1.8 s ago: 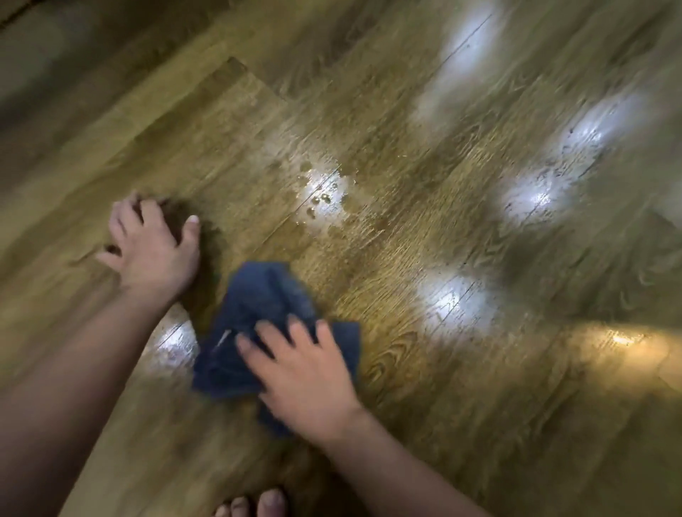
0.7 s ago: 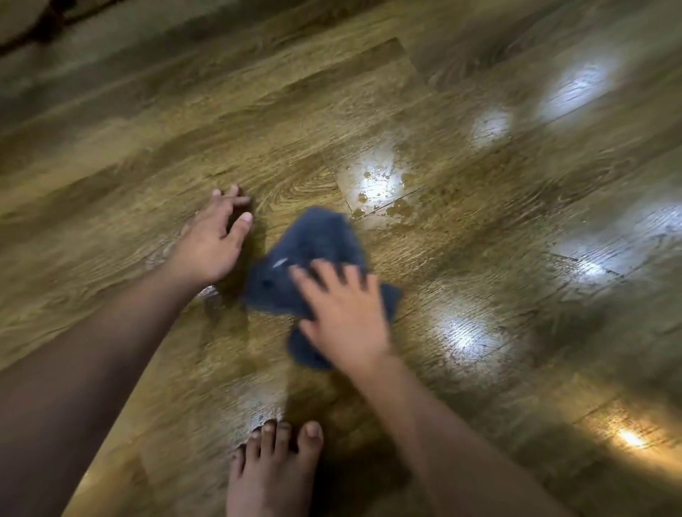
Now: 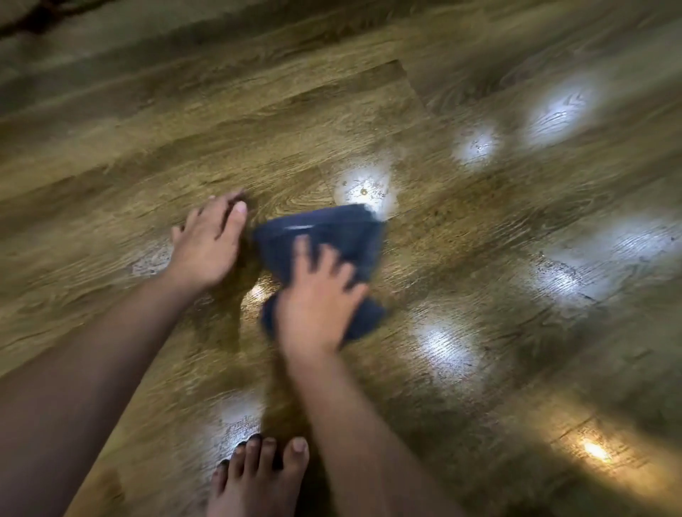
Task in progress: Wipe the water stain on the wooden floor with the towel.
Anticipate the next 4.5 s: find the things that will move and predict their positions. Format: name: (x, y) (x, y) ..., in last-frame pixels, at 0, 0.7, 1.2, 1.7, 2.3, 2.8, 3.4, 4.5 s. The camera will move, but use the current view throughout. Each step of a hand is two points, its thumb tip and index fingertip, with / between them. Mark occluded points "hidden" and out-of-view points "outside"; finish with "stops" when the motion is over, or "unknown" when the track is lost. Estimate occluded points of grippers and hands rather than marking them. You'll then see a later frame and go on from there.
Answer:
dark blue towel: (323, 261) (503, 210) (267, 298) (411, 211) (269, 295) (473, 163) (226, 315) (165, 333)
left hand: (240, 204)/(241, 192) (225, 191)/(230, 186) (258, 185)/(246, 188) (264, 209)/(252, 198) (282, 168)/(267, 162) (297, 196)/(283, 161) (270, 134)/(262, 146) (155, 159)/(166, 166)
right hand: (293, 282)/(306, 237) (487, 223)/(514, 192) (240, 343)/(236, 298) (402, 238)/(409, 191) (250, 333)/(238, 295) (457, 175)/(474, 141) (205, 346)/(196, 346) (155, 364)/(135, 350)

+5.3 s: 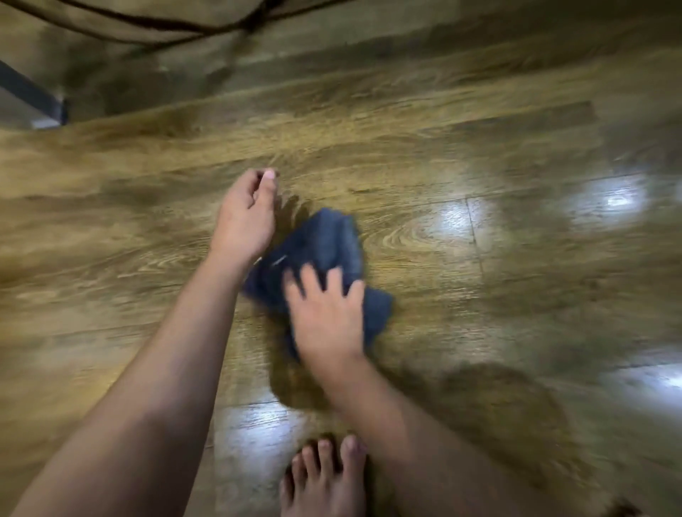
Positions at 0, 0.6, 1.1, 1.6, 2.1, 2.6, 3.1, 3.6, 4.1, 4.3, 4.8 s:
dark blue towel: (318, 277) (365, 284) (281, 362) (413, 155) outside outside outside outside outside outside (579, 266)
left hand: (271, 174)/(282, 185) (201, 140)/(237, 156) (239, 164)/(259, 175) (355, 208)/(345, 183) (529, 284)/(549, 250) (639, 235)/(599, 192) (646, 287)/(615, 255) (662, 268)/(630, 242) (590, 281)/(591, 241) (601, 280)/(603, 236) (633, 179)/(615, 176)
right hand: (293, 308)/(288, 274) (407, 211)/(419, 179) (258, 419)/(238, 379) (392, 186)/(379, 148) outside (643, 294)/outside outside outside outside outside (554, 305)/(552, 264)

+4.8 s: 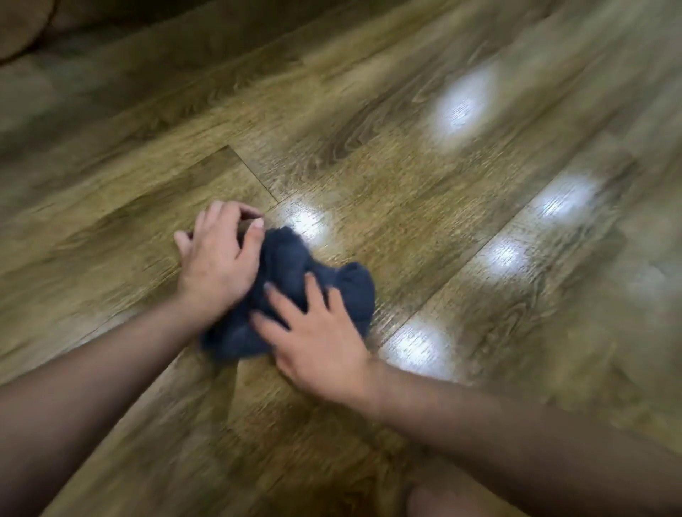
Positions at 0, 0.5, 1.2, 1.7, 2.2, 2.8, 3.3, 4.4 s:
dark blue towel: (290, 296) (403, 154) (255, 226) (591, 216) (457, 347) (573, 322) (620, 402) (485, 254)
left hand: (256, 221)/(256, 216) (237, 254)/(223, 228) (211, 205)/(196, 186) (313, 306)/(316, 271) (413, 379)/(409, 327) (395, 410)/(390, 367) (421, 429)/(414, 385) (288, 359)/(278, 305)
right hand: (280, 350)/(263, 312) (386, 171)/(397, 139) (235, 274)/(222, 233) (567, 220)/(596, 212) (444, 396)/(438, 351) (538, 330)/(563, 305) (604, 433)/(625, 401) (453, 267)/(469, 241)

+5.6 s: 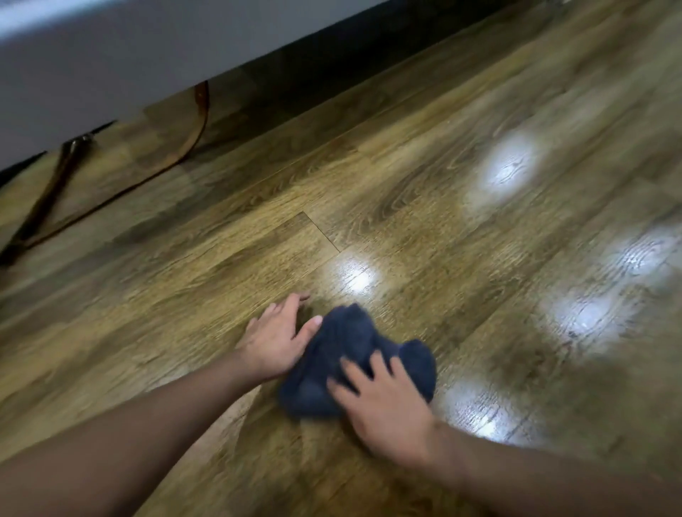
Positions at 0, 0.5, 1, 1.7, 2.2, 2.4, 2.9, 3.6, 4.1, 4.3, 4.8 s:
dark blue towel: (354, 365) (332, 345) (250, 304) (182, 308) (223, 388) (191, 338) outside (80, 514) outside outside outside
left hand: (319, 315)/(308, 294) (206, 354)/(175, 316) (181, 348)/(172, 319) (135, 474)/(58, 453) outside/(60, 477) outside/(61, 479) outside outside outside outside outside
right hand: (357, 416)/(338, 387) (368, 362)/(331, 355) (241, 338)/(235, 311) (183, 337)/(164, 315) (237, 434)/(212, 402) (182, 371)/(162, 334) outside outside/(46, 514) outside outside outside

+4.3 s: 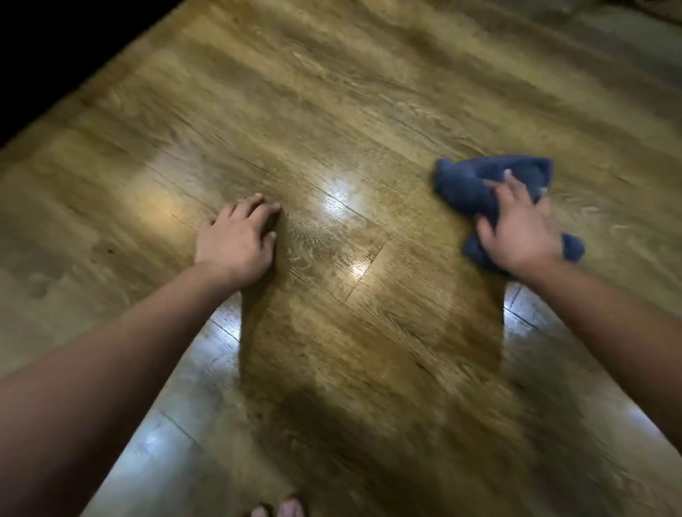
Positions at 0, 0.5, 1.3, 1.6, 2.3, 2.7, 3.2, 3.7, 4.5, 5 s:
dark blue towel: (503, 205) (361, 294) outside outside outside (488, 474) outside (382, 448) (494, 515) outside
left hand: (275, 232)/(273, 204) (400, 187)/(396, 190) (657, 446)/(645, 400) (679, 508)/outside outside/(667, 426) (408, 399)/(444, 355) (403, 390)/(420, 342) (382, 347)/(399, 332) (384, 371)/(389, 336) (445, 480)/(453, 434)
right hand: (481, 218)/(490, 182) (310, 309)/(309, 281) outside outside (568, 515)/(617, 491) (451, 503)/(468, 446) outside (350, 483)/(353, 428) outside/(479, 477) outside

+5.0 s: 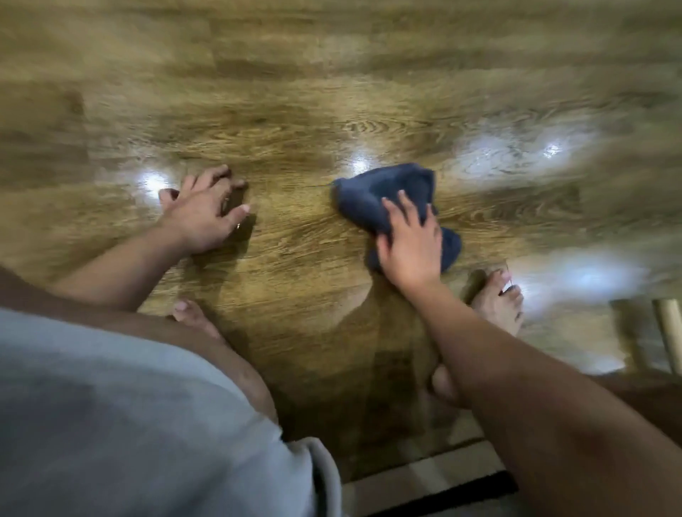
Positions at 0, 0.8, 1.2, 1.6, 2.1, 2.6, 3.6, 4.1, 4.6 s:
dark blue towel: (396, 213) (341, 248) (474, 204) (260, 186) (251, 83) (88, 221) (22, 264) outside outside
left hand: (249, 205)/(242, 181) (251, 225)/(238, 181) (252, 225)/(238, 183) (182, 155)/(178, 128) (62, 137)/(7, 111) outside outside outside outside
right hand: (381, 237)/(388, 201) (335, 284)/(327, 248) (447, 203)/(469, 189) (232, 225)/(226, 188) (243, 110)/(233, 75) (83, 251)/(69, 250) (16, 292)/outside outside (33, 243)/(3, 254)

